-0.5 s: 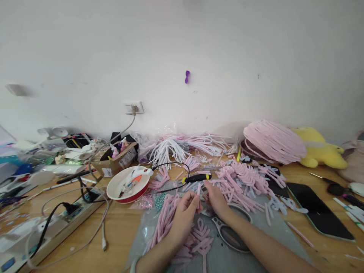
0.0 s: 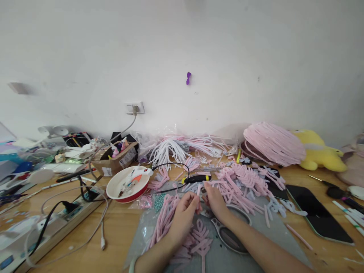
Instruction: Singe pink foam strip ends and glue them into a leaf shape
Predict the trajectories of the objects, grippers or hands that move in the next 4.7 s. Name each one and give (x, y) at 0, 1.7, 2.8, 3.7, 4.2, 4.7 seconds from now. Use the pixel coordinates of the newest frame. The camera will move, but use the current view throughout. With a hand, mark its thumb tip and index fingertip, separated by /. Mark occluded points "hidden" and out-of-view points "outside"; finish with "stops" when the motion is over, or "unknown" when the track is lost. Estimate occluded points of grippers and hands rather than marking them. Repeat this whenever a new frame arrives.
left hand: (201, 195)/(198, 205) (200, 196)/(200, 207) (202, 195)/(201, 208) (200, 195)/(203, 204) (202, 196)/(205, 209) (202, 197)/(206, 207)

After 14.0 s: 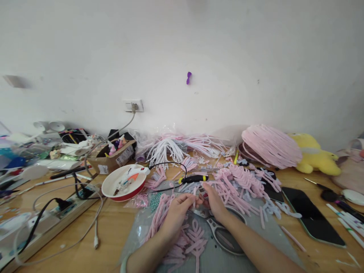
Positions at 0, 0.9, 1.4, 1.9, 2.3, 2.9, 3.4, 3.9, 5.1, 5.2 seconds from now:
small white and red lighter: (204, 196) (203, 197) (203, 196) (208, 189) (207, 187) (208, 190) (210, 184) (210, 181) (215, 175) (209, 180)
short pink fuzzy strip: (195, 196) (196, 197) (197, 198) (198, 200) (189, 237) hidden hidden hidden hidden hidden
left hand: (195, 196)/(199, 202) (197, 198)/(203, 207) (197, 198)/(203, 204) (196, 205)/(196, 213) (190, 247)/(193, 252) (183, 242)/(184, 237) (197, 206)/(192, 209) (195, 202)/(194, 201) (192, 192)/(191, 196) (191, 191)/(190, 197)
right hand: (202, 182)/(202, 196) (201, 186)/(202, 199) (202, 184)/(204, 197) (211, 176)/(205, 193) (209, 177)/(205, 193) (206, 178)/(204, 192) (212, 186)/(211, 184) (209, 183)/(207, 184) (210, 176)/(207, 175) (206, 178)/(201, 179)

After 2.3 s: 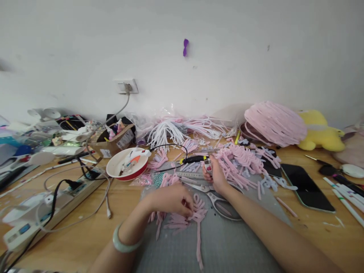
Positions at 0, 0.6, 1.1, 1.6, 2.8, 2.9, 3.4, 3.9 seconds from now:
small white and red lighter: (208, 166) (208, 169) (211, 163) (210, 161) (216, 155) (210, 160) (200, 174) (202, 174)
left hand: (192, 216)/(194, 220) (186, 213)/(186, 208) (198, 183)/(193, 186) (195, 180)/(195, 178) (192, 170)/(192, 174) (192, 170)/(191, 175) (191, 169)/(192, 176) (194, 170)/(199, 176)
right hand: (209, 157)/(205, 172) (207, 158)/(204, 171) (213, 166)/(211, 163) (209, 162)/(208, 164) (211, 156)/(208, 155) (206, 158)/(202, 160) (200, 162)/(196, 177) (201, 159)/(198, 175)

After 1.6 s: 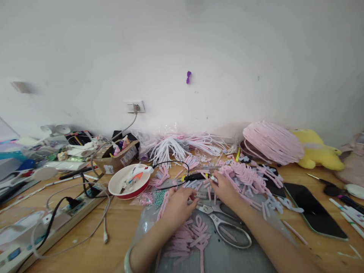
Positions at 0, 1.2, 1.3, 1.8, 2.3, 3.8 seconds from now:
small white and red lighter: (212, 178) (217, 172) (211, 178) (202, 192) (204, 192) (208, 180)
left hand: (197, 199)/(197, 197) (194, 189)/(194, 193) (194, 188)/(193, 194) (193, 187)/(194, 195) (196, 188)/(201, 195) (191, 185)/(195, 192)
right hand: (211, 180)/(209, 181) (212, 173)/(209, 172) (208, 175)/(204, 177) (201, 180)/(198, 196) (202, 177)/(200, 193) (207, 179)/(204, 175)

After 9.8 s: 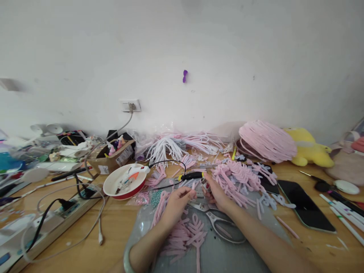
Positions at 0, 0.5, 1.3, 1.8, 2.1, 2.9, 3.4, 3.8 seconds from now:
left hand: (195, 191)/(195, 198) (196, 194)/(193, 201) (196, 192)/(191, 200) (195, 192)/(192, 200) (193, 189)/(195, 191) (189, 191)/(191, 183) (188, 192)/(191, 193) (190, 194)/(192, 198)
right hand: (203, 172)/(204, 191) (201, 177)/(205, 193) (201, 178)/(204, 193) (204, 173)/(203, 190) (196, 186)/(198, 187) (194, 189)/(198, 187) (195, 190)/(197, 188) (206, 172)/(203, 185)

